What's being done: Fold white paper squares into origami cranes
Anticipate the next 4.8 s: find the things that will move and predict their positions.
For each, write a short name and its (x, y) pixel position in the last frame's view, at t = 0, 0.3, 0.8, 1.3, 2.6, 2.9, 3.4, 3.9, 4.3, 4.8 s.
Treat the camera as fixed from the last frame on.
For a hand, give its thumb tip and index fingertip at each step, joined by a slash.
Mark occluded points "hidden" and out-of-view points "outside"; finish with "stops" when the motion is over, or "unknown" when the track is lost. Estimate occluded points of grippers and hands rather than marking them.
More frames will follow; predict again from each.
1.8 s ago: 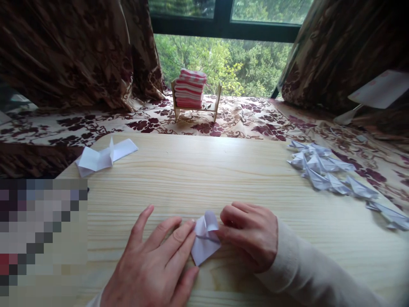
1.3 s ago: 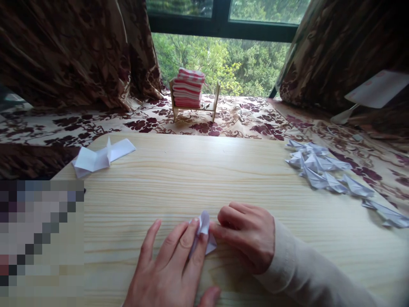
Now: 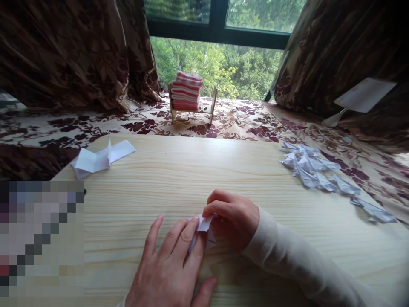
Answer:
left hand: (211, 267)/(213, 233) (216, 273)/(211, 235) (216, 272)/(211, 236) (181, 243)/(192, 222) (212, 271)/(209, 232) (218, 271)/(210, 235) (221, 270)/(210, 235) (220, 270)/(211, 238) (220, 272)/(211, 237) (212, 273)/(214, 238)
right hand: (212, 220)/(200, 218) (210, 218)/(203, 223) (216, 219)/(209, 214) (215, 220)/(206, 222) (227, 226)/(210, 225) (220, 226)/(207, 227) (216, 224)/(207, 226) (216, 229)/(208, 230) (215, 220)/(211, 225) (214, 226)/(211, 230)

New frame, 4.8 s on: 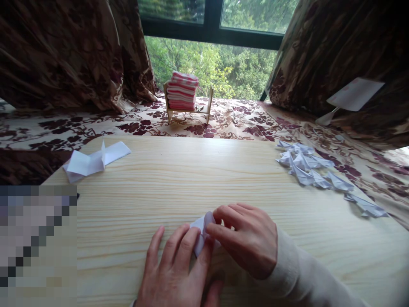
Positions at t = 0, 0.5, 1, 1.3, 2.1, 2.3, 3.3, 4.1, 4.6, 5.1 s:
left hand: (211, 275)/(213, 240) (209, 276)/(212, 240) (211, 275)/(207, 237) (217, 273)/(210, 236) (217, 289)/(210, 245) (218, 292)/(211, 246) (208, 290)/(208, 250) (204, 288)/(210, 249) (203, 274)/(212, 263) (199, 248)/(205, 224)
right hand: (212, 227)/(210, 232) (215, 225)/(210, 232) (215, 224)/(210, 231) (222, 233)/(213, 232) (217, 240)/(216, 241) (217, 240)/(210, 237) (221, 243)/(209, 233) (222, 235)/(218, 237) (227, 241)/(211, 233) (226, 241)/(208, 233)

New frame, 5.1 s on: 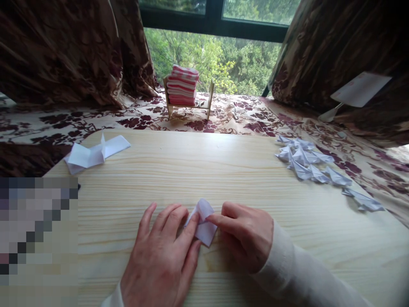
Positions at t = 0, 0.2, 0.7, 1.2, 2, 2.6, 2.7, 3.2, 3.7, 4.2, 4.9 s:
white folded origami paper: (203, 222) (203, 223) (204, 223) (203, 224) (203, 219) (202, 218) (202, 216) (197, 217) stops
left hand: (195, 236)/(202, 214) (199, 240)/(204, 217) (192, 253)/(201, 230) (204, 272)/(202, 230) (210, 293)/(205, 235) (214, 276)/(208, 225) (215, 273)/(207, 223) (216, 270)/(205, 224) (220, 271)/(205, 228) (204, 274)/(200, 232) (207, 273)/(204, 230)
right hand: (222, 231)/(205, 223) (221, 231)/(203, 221) (222, 230)/(203, 221) (220, 236)/(202, 225) (228, 228)/(215, 227) (225, 229)/(209, 225) (226, 229)/(210, 226) (213, 227)/(197, 211) (211, 230)/(202, 220) stops

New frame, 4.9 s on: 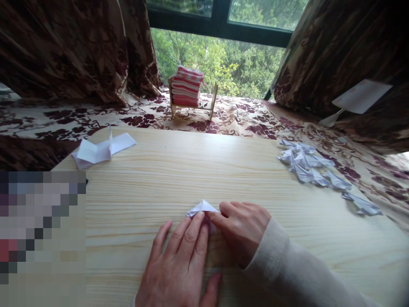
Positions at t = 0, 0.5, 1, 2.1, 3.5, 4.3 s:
left hand: (212, 267)/(210, 227) (222, 261)/(213, 226) (223, 263)/(214, 227) (217, 266)/(213, 229) (222, 263)/(215, 223) (221, 262)/(214, 228)
right hand: (216, 225)/(208, 219) (217, 229)/(206, 217) (223, 230)/(206, 213) (228, 229)/(205, 215) (227, 222)/(206, 202) (215, 220)/(210, 219)

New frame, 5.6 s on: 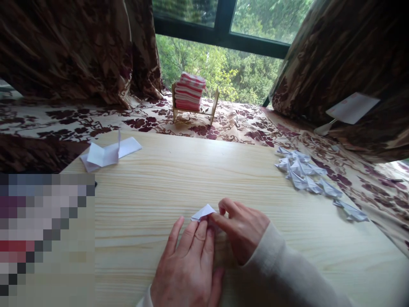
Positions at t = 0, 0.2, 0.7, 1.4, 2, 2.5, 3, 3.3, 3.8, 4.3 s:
white folded origami paper: (205, 215) (206, 214) (205, 219) (210, 224) (207, 222) (207, 222) (209, 224) (210, 223) stops
left hand: (225, 261)/(218, 229) (222, 264)/(216, 231) (213, 261)/(214, 236) (218, 269)/(215, 241) (218, 272)/(215, 242) (219, 272)/(215, 242) (209, 245)/(208, 221) (209, 233)/(210, 216) (211, 237)/(212, 221) (214, 234)/(213, 220)
right hand: (219, 223)/(213, 222) (219, 227)/(212, 222) (217, 225)/(214, 224) (237, 228)/(217, 213) (219, 225)/(208, 216) (217, 226)/(207, 219) (218, 224)/(207, 216) (217, 222)/(206, 215) (216, 223)/(207, 215) (220, 217)/(216, 216)

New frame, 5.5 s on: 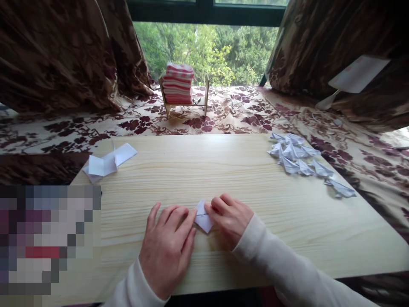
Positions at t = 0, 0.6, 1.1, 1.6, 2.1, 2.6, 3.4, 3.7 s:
left hand: (193, 228)/(200, 213) (194, 220)/(199, 213) (193, 226)/(197, 222) (195, 225)/(199, 216) (192, 223)/(197, 215) (181, 216)/(183, 216) (187, 218)/(190, 218) (185, 213)/(185, 224)
right hand: (209, 214)/(206, 207) (203, 216)/(198, 203) (222, 211)/(207, 191) (226, 218)/(214, 208) (217, 225)/(204, 214) (209, 206)/(203, 198) (201, 211)/(201, 211) (192, 204)/(193, 209)

